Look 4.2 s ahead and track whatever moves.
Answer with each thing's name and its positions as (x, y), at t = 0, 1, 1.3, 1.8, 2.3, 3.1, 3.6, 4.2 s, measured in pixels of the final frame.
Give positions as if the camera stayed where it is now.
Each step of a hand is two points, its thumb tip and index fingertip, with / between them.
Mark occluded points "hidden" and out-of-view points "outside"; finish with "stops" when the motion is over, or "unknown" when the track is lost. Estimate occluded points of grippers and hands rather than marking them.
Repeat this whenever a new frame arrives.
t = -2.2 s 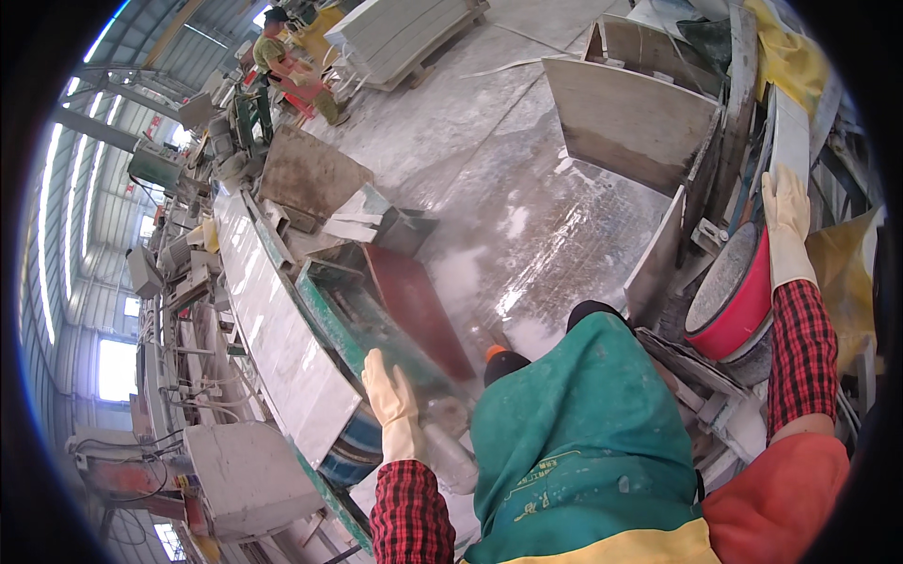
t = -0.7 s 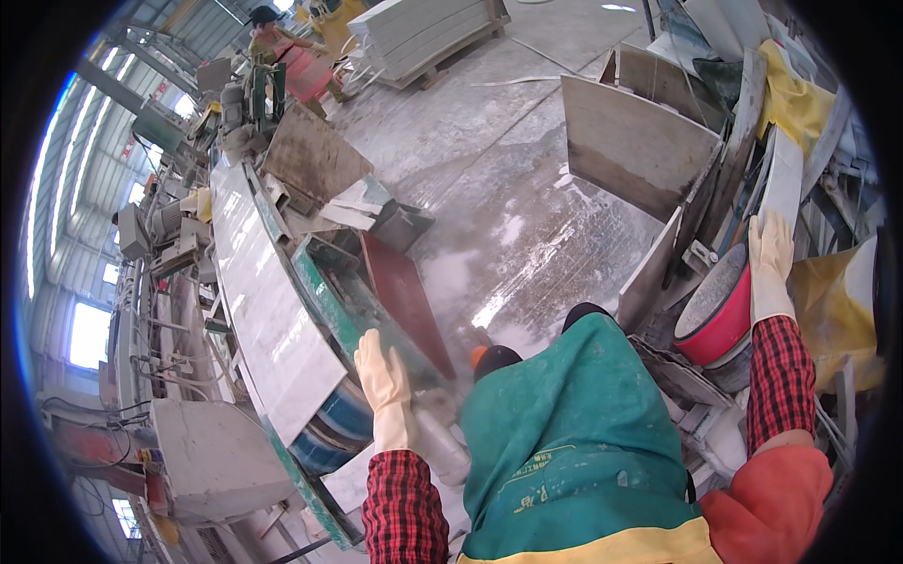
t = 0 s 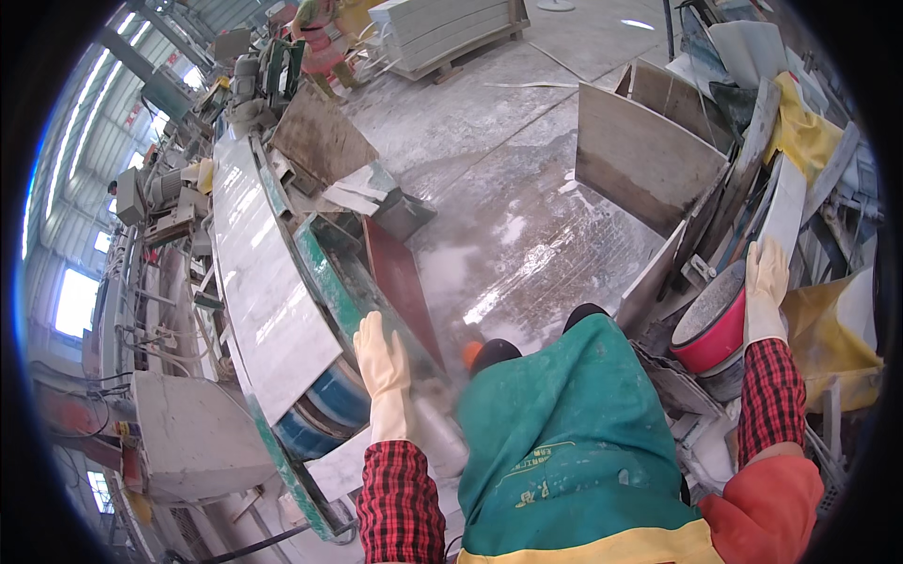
white marble tile strip: (779, 220) (777, 226) (775, 228) (777, 233) (788, 224) (325, 373) (315, 405) (311, 389)
left hand: (393, 335)/(376, 315) (394, 334)/(378, 314) (394, 334)/(378, 315) (394, 334)/(381, 316) (397, 330)/(386, 318) (353, 366)/(353, 345) (321, 422)/(316, 416) (317, 402)/(315, 398)
right hand: (757, 246)/(770, 236) (752, 257)/(764, 247) (752, 260)/(762, 249) (746, 267)/(761, 254) (762, 255)/(772, 237) (445, 373)/(392, 348) (486, 294)/(459, 270) (688, 254)/(689, 233)

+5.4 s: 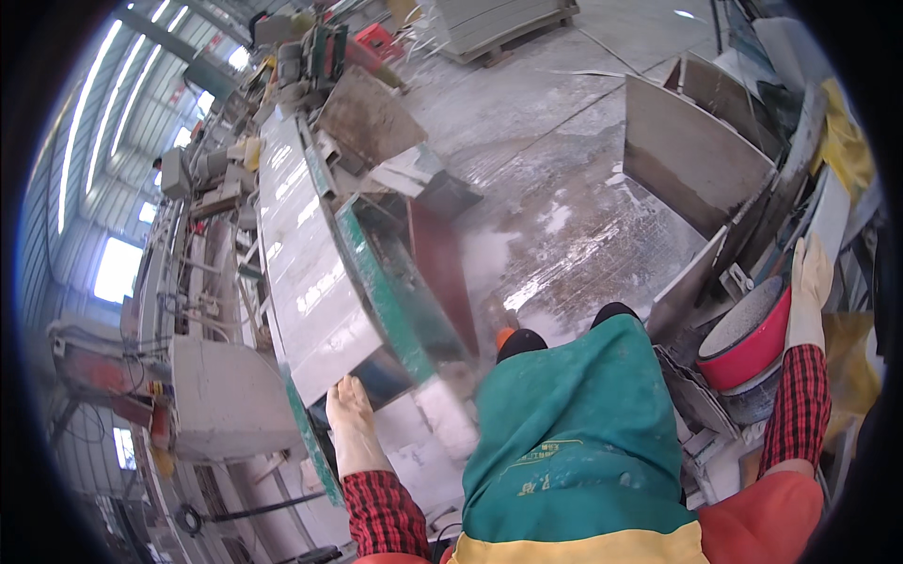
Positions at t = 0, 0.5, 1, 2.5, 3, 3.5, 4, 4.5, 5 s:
white marble tile strip: (827, 228) (833, 223) (830, 231) (826, 242) (823, 242) (821, 247) (818, 251) (815, 255) (812, 261)
left hand: (333, 387)/(341, 380) (408, 316)/(394, 293) (418, 313)/(400, 294) (421, 312)/(403, 292) stops
right hand: (804, 243)/(816, 236) (808, 241)/(822, 237) (809, 248)/(824, 241) (802, 261)/(816, 253) (799, 265)/(813, 257) (797, 271)/(811, 263) (795, 276)/(807, 268) (791, 283)/(803, 273) (788, 289)/(799, 278)

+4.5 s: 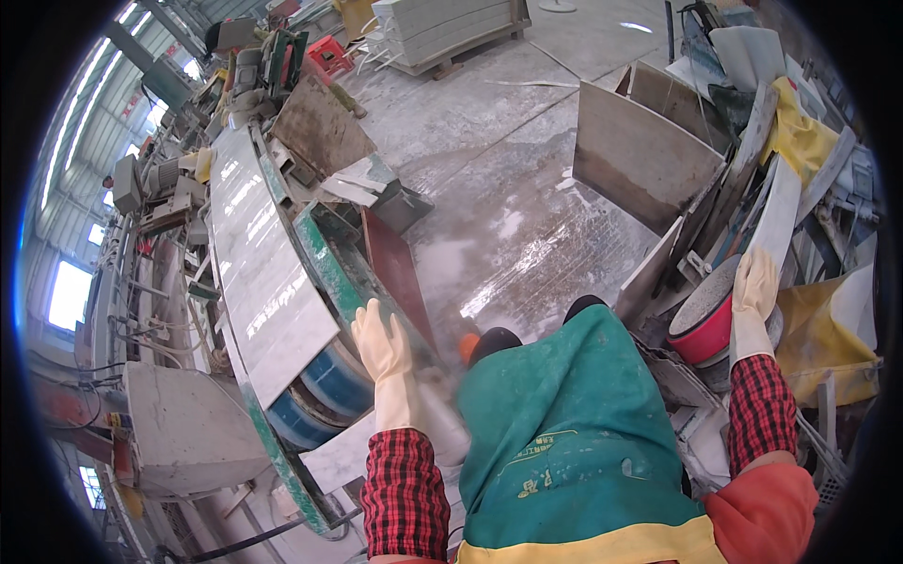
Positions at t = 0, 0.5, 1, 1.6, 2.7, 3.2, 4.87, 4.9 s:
white marble tile strip: (772, 226) (770, 230) (768, 233) (783, 222) (317, 385) (312, 372) (302, 371) (300, 371)
right hand: (749, 256)/(759, 247) (747, 262)/(756, 252) (742, 268)/(753, 257) (756, 252)/(767, 238) (460, 309)/(430, 289) (711, 249)/(712, 225) (740, 250)/(747, 232) (740, 251)/(747, 232)

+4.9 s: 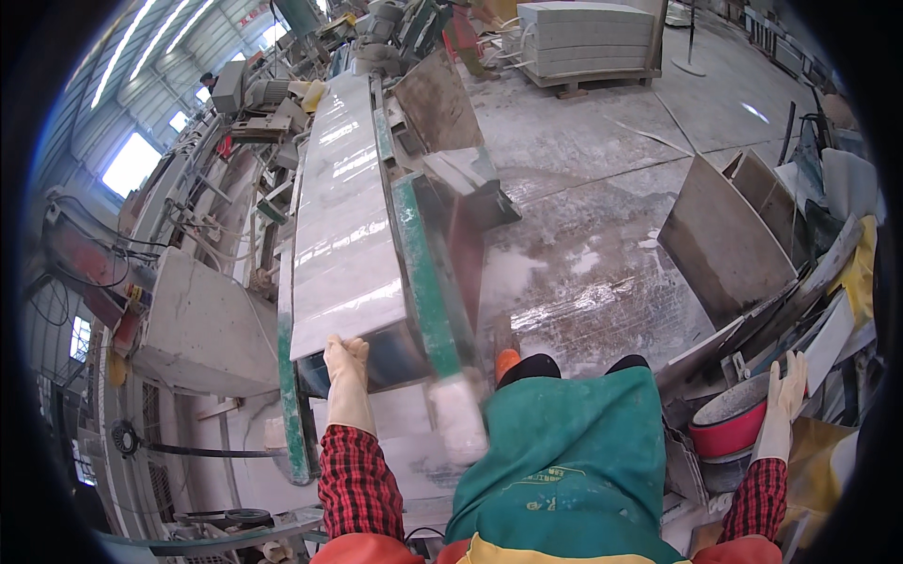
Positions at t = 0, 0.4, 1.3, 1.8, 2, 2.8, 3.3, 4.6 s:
white marble tile strip: (824, 345) (823, 348) (819, 352) (821, 359) (831, 350) (827, 349) (817, 352) (350, 342)
left hand: (330, 331)/(344, 334) (326, 324)/(343, 325) (335, 327)/(345, 333) (338, 324)/(353, 340) (346, 322)/(351, 340) (459, 312)/(449, 287) (462, 313)/(451, 288) (345, 358)/(344, 347)
right hand: (781, 369)/(794, 354) (777, 371)/(790, 355) (768, 382)/(784, 365) (775, 375)/(793, 358) (799, 354)/(814, 347) (789, 369)/(811, 360) (776, 384)/(800, 383) (498, 334)/(475, 302)

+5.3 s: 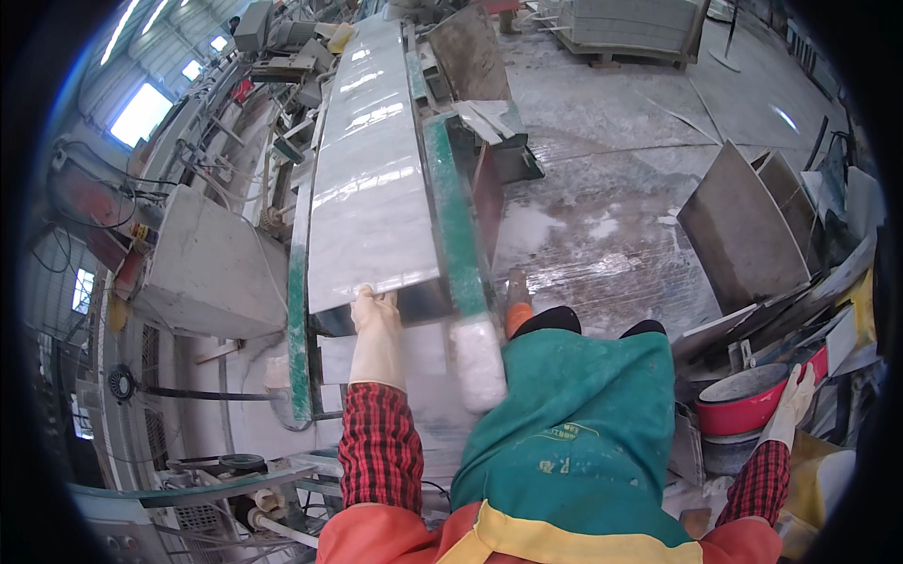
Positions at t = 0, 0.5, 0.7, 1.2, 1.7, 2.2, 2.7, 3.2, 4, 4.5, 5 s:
white marble tile strip: (374, 275) (374, 274) (371, 273) (374, 271) (368, 267) (371, 249) stops
left hand: (361, 286)/(367, 283) (364, 286)/(362, 279) (364, 285)/(364, 280) (358, 281)/(368, 280) (353, 281)/(341, 277) (474, 257)/(465, 228) (471, 258)/(465, 230) (474, 256)/(468, 228) (477, 256)/(472, 228) stops
right hand: (799, 366)/(811, 363) (795, 371)/(807, 368) (793, 372)/(805, 369) (796, 364)/(814, 354) (812, 342)/(815, 346) (813, 338)/(821, 339) (815, 338)/(824, 339) (814, 344)/(821, 342) (810, 348)/(817, 345) (806, 352)/(815, 347) (803, 354)/(812, 349)

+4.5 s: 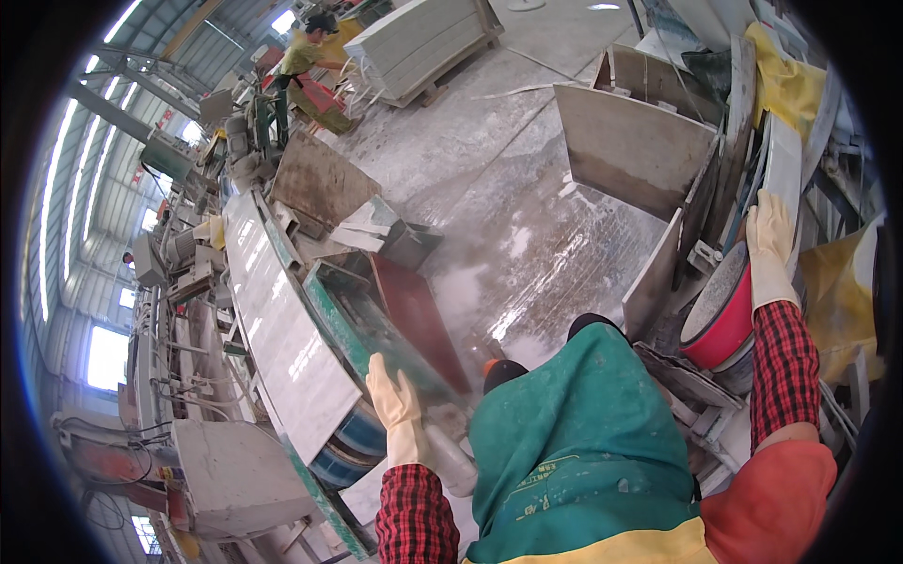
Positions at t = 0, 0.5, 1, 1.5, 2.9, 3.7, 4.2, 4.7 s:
white marble tile strip: (780, 178) (778, 182) (779, 187) (777, 191) (797, 177) (341, 416) (345, 437) (342, 425)
left hand: (398, 374)/(378, 356) (399, 372)/(379, 354) (399, 372)/(380, 354) (400, 372)/(381, 355) (403, 367)/(386, 355) (361, 410)/(359, 394) (351, 445)/(348, 440) (344, 435)/(346, 431)
right hand: (759, 207)/(764, 192) (756, 212)/(762, 198) (753, 217)/(762, 204) (750, 224)/(759, 211) (770, 224)/(780, 209) (425, 403)/(374, 396) (571, 259)/(549, 230) (750, 232)/(757, 211)

